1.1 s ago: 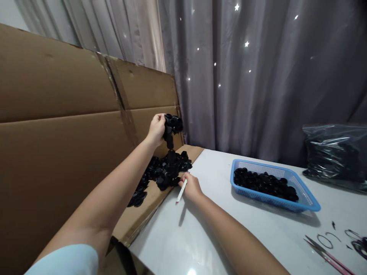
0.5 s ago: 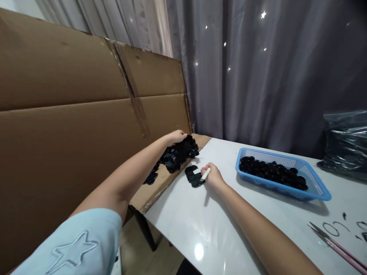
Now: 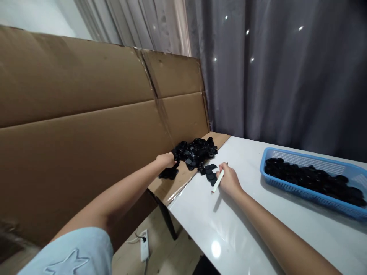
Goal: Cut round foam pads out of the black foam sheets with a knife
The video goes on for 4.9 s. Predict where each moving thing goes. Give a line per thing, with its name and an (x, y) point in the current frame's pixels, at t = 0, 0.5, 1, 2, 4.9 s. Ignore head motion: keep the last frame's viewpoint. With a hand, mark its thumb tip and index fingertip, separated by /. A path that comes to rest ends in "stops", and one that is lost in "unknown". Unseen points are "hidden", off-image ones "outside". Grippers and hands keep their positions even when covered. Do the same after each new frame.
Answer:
white craft knife: (218, 180) (209, 185) (215, 180) (219, 183) outside
long black foam sheet: hidden (178, 152) (181, 126) (177, 159) (275, 186)
small notched black foam sheet: (210, 174) (205, 169) (209, 171) (211, 166) (211, 166)
right hand: (213, 169)/(215, 171) (202, 172)/(205, 173) (208, 167)/(210, 169) (212, 170)/(213, 171) (356, 228)/outside

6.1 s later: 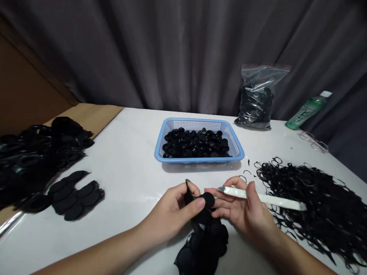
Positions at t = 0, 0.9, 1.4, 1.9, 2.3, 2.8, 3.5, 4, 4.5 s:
white craft knife: (261, 197) (274, 239) (268, 208) (268, 220) (270, 222) (269, 254) (265, 244) (265, 243) (261, 209)
long black foam sheet: (203, 238) (207, 261) (209, 263) (208, 258) (209, 259) (207, 257) (203, 263) (204, 264) (209, 262)
pink thread snips: hidden hidden hidden hidden hidden (254, 202) (254, 202) (254, 202) (245, 192)
round black foam pad: (207, 201) (216, 212) (208, 202) (204, 202) (205, 205) (205, 206) (199, 193) (199, 192) (198, 200)
left hand: (207, 200)/(198, 202) (213, 206)/(210, 208) (214, 201)/(211, 203) (211, 201)/(202, 203) (212, 204)/(203, 206) (214, 209)/(210, 206) (204, 199)/(200, 194) (204, 195)/(201, 185) (203, 205)/(196, 192)
right hand: (250, 180)/(228, 188) (220, 212)/(242, 211) (255, 182)/(236, 199) (233, 198)/(239, 213) (234, 199)/(240, 215) (225, 212)/(228, 223) (218, 217)/(213, 224) (222, 222)/(219, 231) (247, 196)/(256, 197)

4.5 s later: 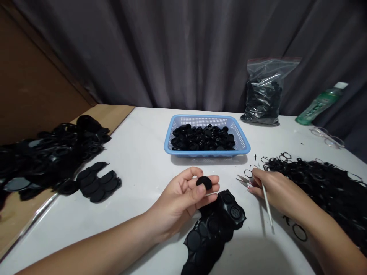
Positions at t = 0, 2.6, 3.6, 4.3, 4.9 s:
white craft knife: (267, 200) (267, 232) (246, 198) (286, 235) (288, 230)
long black foam sheet: (212, 231) (212, 231) (212, 231) (217, 245) (215, 243)
pink thread snips: (250, 184) (245, 209) (236, 176) (238, 178) (238, 178)
round black foam pad: (204, 183) (221, 207) hidden hidden hidden
left hand: (208, 187)/(202, 177) (227, 214)/(219, 204) (216, 171)/(217, 184) (231, 195)/(226, 210) (239, 208)/(231, 216)
right hand: (253, 188)/(261, 188) (237, 206)/(237, 210) (232, 178)/(228, 172) (229, 202)/(252, 203) (230, 205)/(252, 206)

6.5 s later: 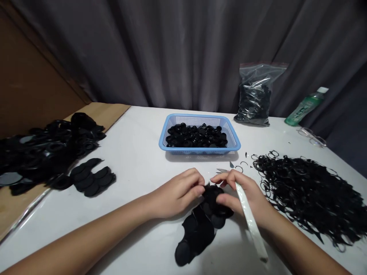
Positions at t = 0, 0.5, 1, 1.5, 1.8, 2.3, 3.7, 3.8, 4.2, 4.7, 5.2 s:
white craft knife: (249, 216) (247, 220) (258, 183) (262, 189) (263, 211) (261, 210) (256, 195) (256, 193) (260, 186) (258, 191) (267, 205)
long black foam sheet: (202, 222) (200, 214) (200, 216) (201, 217) (200, 220) (201, 222) (199, 223) (200, 223) (201, 218) (202, 220) (201, 223)
round black foam pad: hidden (210, 180) (205, 181) (209, 189) (208, 190) (206, 190) hidden hidden hidden hidden hidden
round black foam pad: hidden hidden hidden hidden hidden hidden hidden hidden (202, 182) (206, 185) (207, 191)
left hand: (204, 187)/(204, 195) (211, 181)/(205, 170) (205, 181)/(195, 161) (210, 189)/(200, 166) (210, 192)/(200, 168) (206, 190)/(211, 198) (177, 144)/(181, 136) (185, 155)/(192, 149) (209, 186)/(209, 187) (210, 190)/(204, 192) (213, 194)/(207, 194)
right hand: (215, 198)/(235, 193) (218, 193)/(224, 195) (228, 175)/(232, 184) (222, 185)/(232, 194) (220, 191)/(226, 200) (223, 182)/(223, 192) (225, 189)/(230, 199) (228, 187)/(234, 196) (235, 175)/(240, 185) (223, 184)/(231, 195) (219, 190)/(227, 200)

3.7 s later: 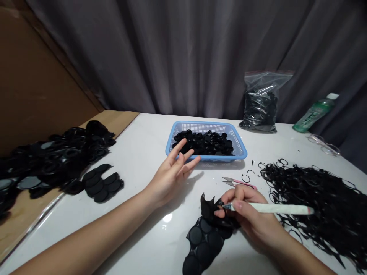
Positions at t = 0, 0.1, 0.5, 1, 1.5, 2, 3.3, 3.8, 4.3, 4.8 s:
white craft knife: (267, 209) (267, 206) (271, 199) (269, 204) (279, 220) (270, 221) (270, 219) (268, 219) (269, 224) (273, 203)
long black foam sheet: (207, 235) (208, 235) (210, 230) (211, 232) (210, 234) (212, 236) (215, 224) (213, 224) (214, 227) (214, 229)
round black foam pad: hidden hidden (210, 191) (214, 195) (215, 201) (212, 201) (200, 172) (195, 159) hidden hidden
left hand: (185, 152)/(188, 143) (192, 164)/(199, 156) (217, 196)/(217, 196) (218, 201)/(212, 202) (221, 204)/(215, 204) (209, 192)/(220, 208) (202, 176)/(193, 155) (195, 168)/(186, 148) (192, 163)/(185, 140) (194, 171)/(195, 156)
right hand: (233, 200)/(239, 210) (236, 198)/(243, 208) (244, 186)/(249, 197) (231, 195)/(240, 207) (227, 201)/(236, 212) (232, 190)/(232, 199) (235, 189)/(235, 201) (233, 190)/(233, 203) (232, 194)/(230, 203) (235, 187)/(239, 200)

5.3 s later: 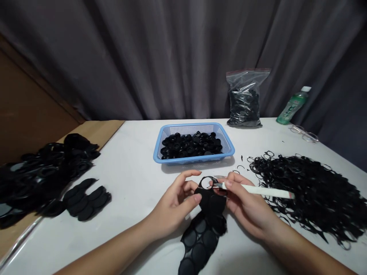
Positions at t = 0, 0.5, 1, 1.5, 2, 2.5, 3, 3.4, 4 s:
white craft knife: (254, 190) (253, 193) (263, 221) (256, 208) (265, 205) (267, 209) (243, 200) (244, 197) (248, 200)
pink thread snips: (224, 178) (224, 178) (224, 178) (224, 178) (224, 178) (224, 178) (228, 178) (231, 180) (233, 180)
round black foam pad: (203, 197) (202, 198) (203, 200) (196, 207) (191, 177) (191, 177) (194, 187) (196, 189) (199, 193)
left hand: (201, 193)/(201, 176) (202, 195)/(201, 176) (203, 199)/(199, 177) (200, 206)/(203, 209) (189, 174)/(193, 174) (191, 176)/(194, 175) (195, 187)/(198, 181) (198, 190)/(201, 183) (203, 195)/(200, 192)
right hand: (225, 180)/(232, 191) (216, 191)/(228, 200) (217, 199)/(226, 209) (222, 187)/(225, 196) (226, 180)/(232, 191) (224, 186)/(228, 197) (229, 179)/(234, 184) (235, 180)/(241, 182) (238, 188)/(237, 186)

